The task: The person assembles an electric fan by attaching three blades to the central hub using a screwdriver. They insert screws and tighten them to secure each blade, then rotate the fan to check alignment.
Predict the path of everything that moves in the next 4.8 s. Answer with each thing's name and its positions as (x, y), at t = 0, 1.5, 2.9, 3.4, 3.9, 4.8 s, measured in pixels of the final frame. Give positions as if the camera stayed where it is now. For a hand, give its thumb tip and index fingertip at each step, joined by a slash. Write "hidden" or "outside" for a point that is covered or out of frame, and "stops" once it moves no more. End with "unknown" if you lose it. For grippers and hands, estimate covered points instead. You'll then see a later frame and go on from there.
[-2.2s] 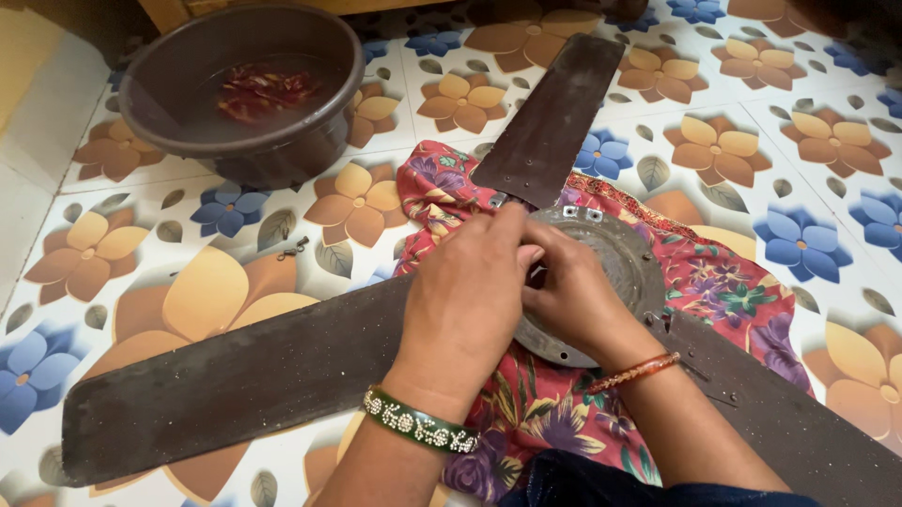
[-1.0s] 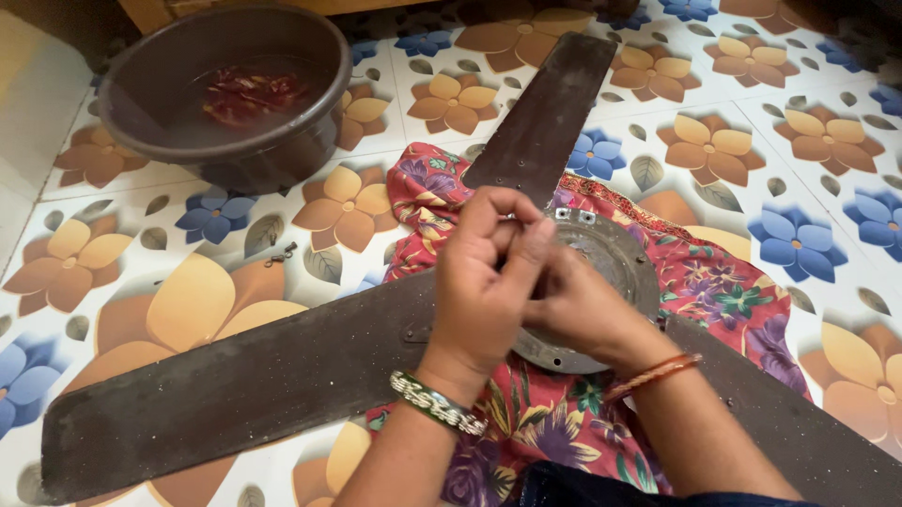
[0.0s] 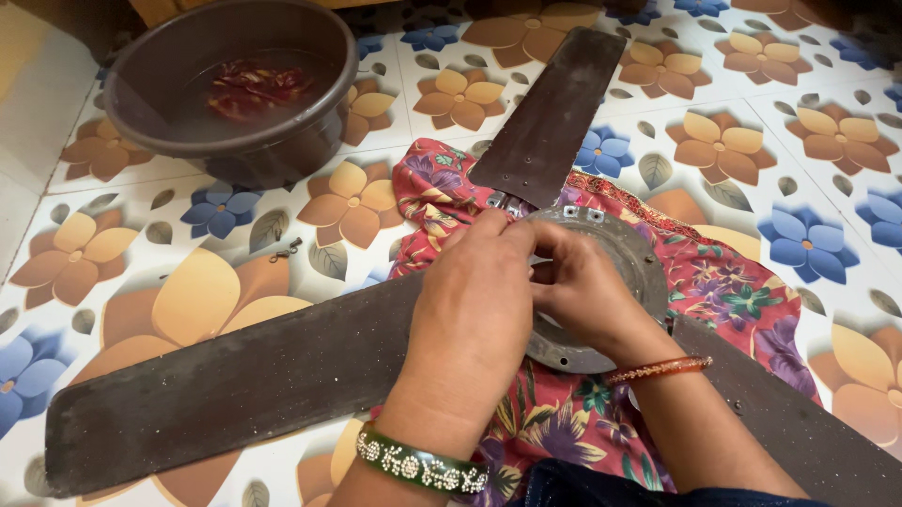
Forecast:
black-handled screwdriver: hidden (533, 246) (518, 235) (503, 229) (488, 223) hidden
left hand: (515, 266)/(524, 247) (532, 256)/(534, 195) (536, 228)/(557, 207) (512, 215)/(531, 214) (523, 193)/(518, 210) (528, 186)/(539, 248)
right hand: (506, 287)/(500, 248) (518, 277)/(506, 246) (522, 278)/(518, 254) (534, 280)/(540, 245) (542, 273)/(542, 247) (547, 268)/(550, 249)

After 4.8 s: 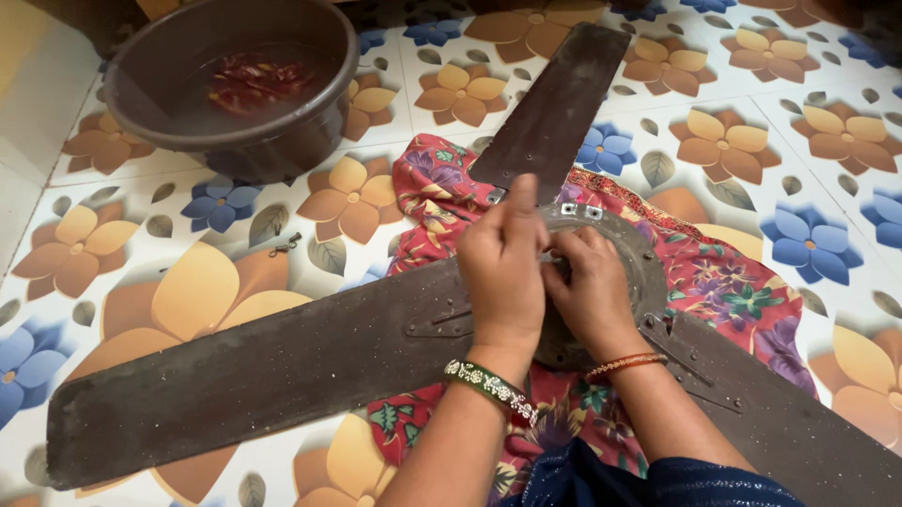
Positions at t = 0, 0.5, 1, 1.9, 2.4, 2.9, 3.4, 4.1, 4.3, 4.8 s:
black-handled screwdriver: hidden hidden (499, 293) (473, 260) (478, 259) (483, 258) (488, 256) (489, 273) (500, 237) hidden
left hand: (529, 185)/(540, 247) (533, 194)/(530, 241) (497, 203)/(496, 258) (431, 169)/(451, 222) (490, 174)/(489, 230) (508, 188)/(504, 240) (498, 165)/(487, 198) (519, 219)/(477, 237) (520, 238)/(468, 246) (537, 198)/(537, 182)
right hand: (548, 267)/(551, 248) (550, 267)/(548, 250) (551, 268)/(545, 252) (548, 266)/(545, 250) (545, 266)/(543, 249) (544, 263)/(540, 242) (498, 247)/(496, 214) (498, 257)/(494, 243) (495, 264)/(489, 239) (529, 240)/(528, 230)

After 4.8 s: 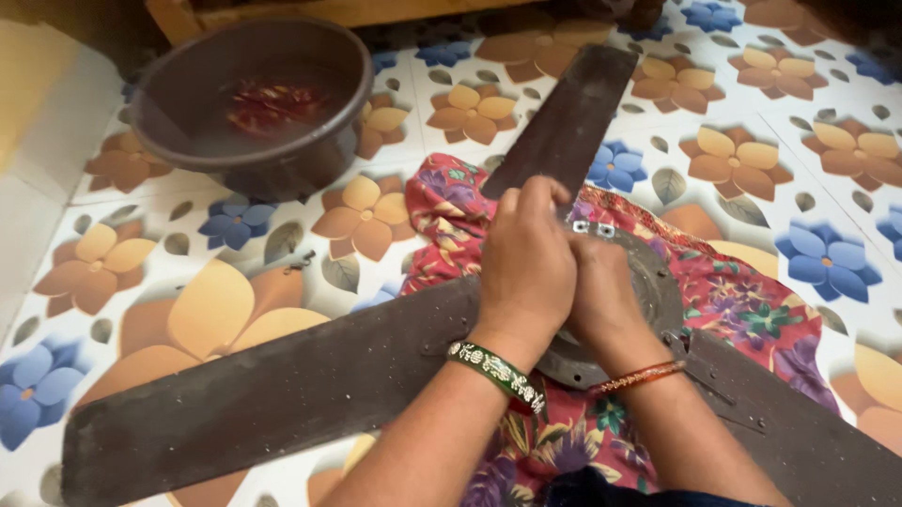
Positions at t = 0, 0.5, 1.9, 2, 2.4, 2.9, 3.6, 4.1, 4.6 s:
black-handled screwdriver: hidden hidden (520, 206) (536, 207) (547, 215) (544, 223) hidden hidden hidden
left hand: (558, 212)/(559, 196) (544, 221)/(563, 233) (553, 175)/(535, 177) (571, 189)/(534, 175) (584, 209)/(569, 197) (580, 222)/(562, 212) (577, 210)/(560, 247) (578, 187)/(559, 227) (581, 209)/(555, 255)
right hand: (548, 254)/(547, 243) (546, 296)/(553, 249) (527, 286)/(532, 274) (535, 278)/(538, 267) (545, 286)/(547, 274) (541, 288)/(542, 273) (529, 280)/(528, 262) (532, 292)/(533, 275) (538, 314)/(537, 298)

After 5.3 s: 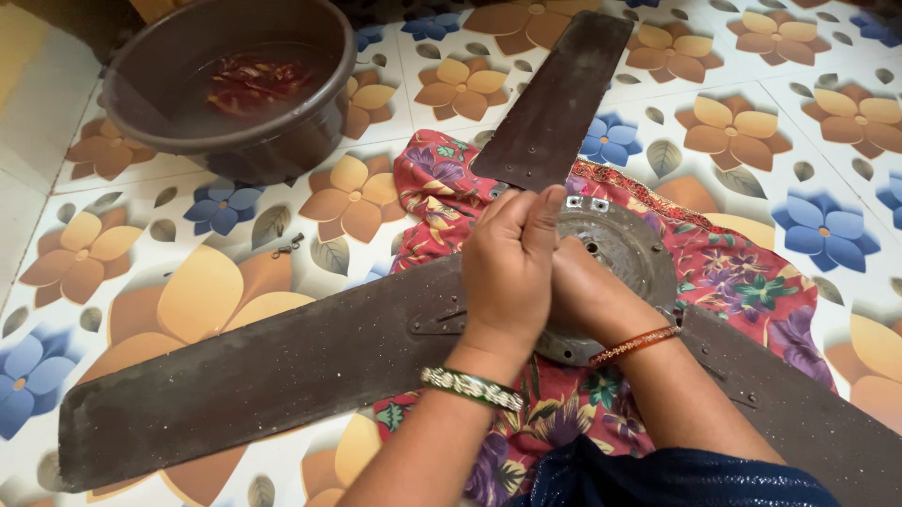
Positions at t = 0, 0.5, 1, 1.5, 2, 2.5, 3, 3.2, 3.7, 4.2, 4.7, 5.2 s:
black-handled screwdriver: hidden hidden hidden (478, 250) hidden hidden hidden hidden (483, 251) (476, 196) hidden hidden
left hand: (558, 191)/(545, 236) (487, 190)/(495, 240) (515, 183)/(513, 237) (424, 152)/(450, 201) (449, 160)/(474, 202) (497, 163)/(502, 206) (549, 186)/(527, 209) (490, 174)/(500, 213) (462, 150)/(472, 207) (469, 126)/(466, 132) (492, 135)/(506, 143) (518, 150)/(529, 156)
right hand: (514, 283)/(515, 267) (511, 318)/(504, 300) (505, 304)/(510, 290) (503, 295)/(504, 271) (498, 284)/(498, 268) (500, 278)/(500, 269) (509, 280)/(511, 265) (500, 282)/(501, 268) (496, 278)/(500, 268) (514, 237)/(510, 211) (522, 257)/(506, 235) (515, 256)/(513, 240)

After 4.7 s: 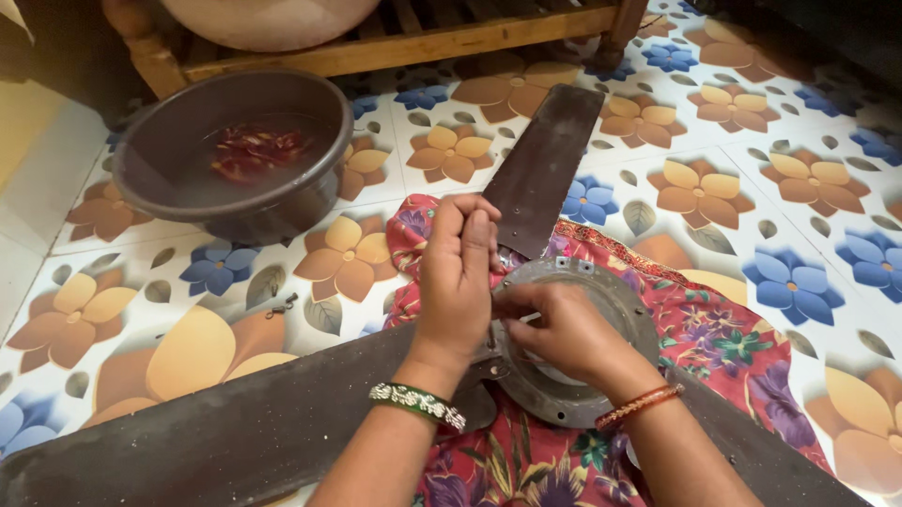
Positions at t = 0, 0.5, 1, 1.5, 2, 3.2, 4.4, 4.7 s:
left hand: (481, 219)/(495, 225) (505, 232)/(515, 236) (510, 239)/(519, 244) (484, 255)/(495, 276) (458, 245)/(470, 281) (498, 278)/(509, 318) (509, 279)/(513, 324) (512, 281)/(516, 324)
right hand: (513, 325)/(498, 303) (507, 323)/(505, 307) (506, 326)/(505, 312) (523, 315)/(528, 289) (521, 313)/(532, 299) (519, 355)/(520, 350) (518, 356)/(524, 356) (518, 358)/(520, 359)

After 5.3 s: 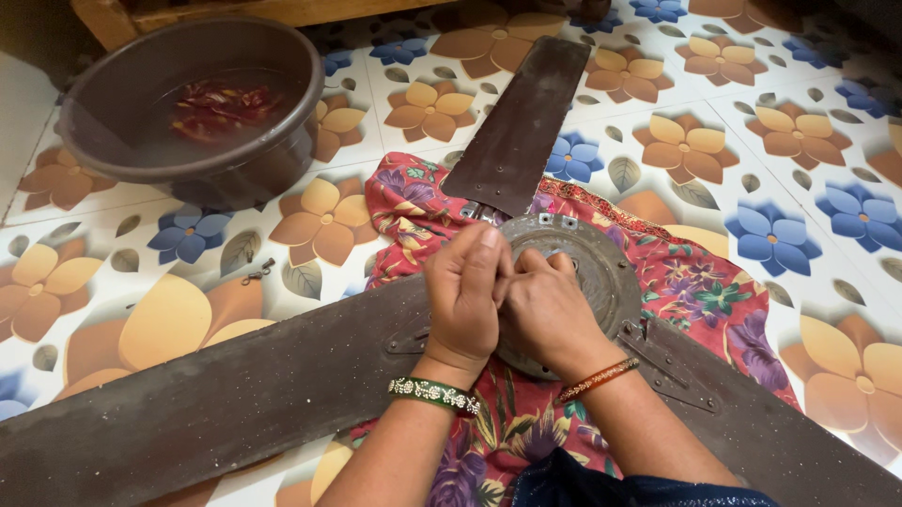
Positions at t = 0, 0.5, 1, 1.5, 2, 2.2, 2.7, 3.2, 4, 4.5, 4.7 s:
black-handled screwdriver: hidden hidden hidden hidden (523, 223) (513, 218) (384, 251) (320, 250) (300, 254) (305, 261) (305, 261)
brown three-blade ceiling fan: (560, 296) (559, 295) (559, 296) (550, 295) (555, 296) (555, 296) (555, 296) (542, 289) (546, 280) (548, 288) (551, 288)
left hand: (484, 232)/(494, 276) (497, 239)/(501, 283) (511, 236)/(526, 260) (578, 287)/(570, 306) (520, 156)/(531, 179) (502, 211)/(476, 172) (389, 253)/(390, 254) (300, 252)/(305, 234) (299, 299)/(301, 275) (437, 308)/(425, 287) (499, 319)/(476, 285)
right hand: (500, 311)/(506, 314) (500, 318)/(504, 305) (511, 313)/(514, 267) (509, 299)/(508, 273) (514, 264)/(507, 238) (511, 265)/(512, 244) (409, 305)/(406, 274) (369, 312)/(364, 266) (411, 357)/(393, 304) (496, 324)/(490, 287) (556, 314)/(568, 263)

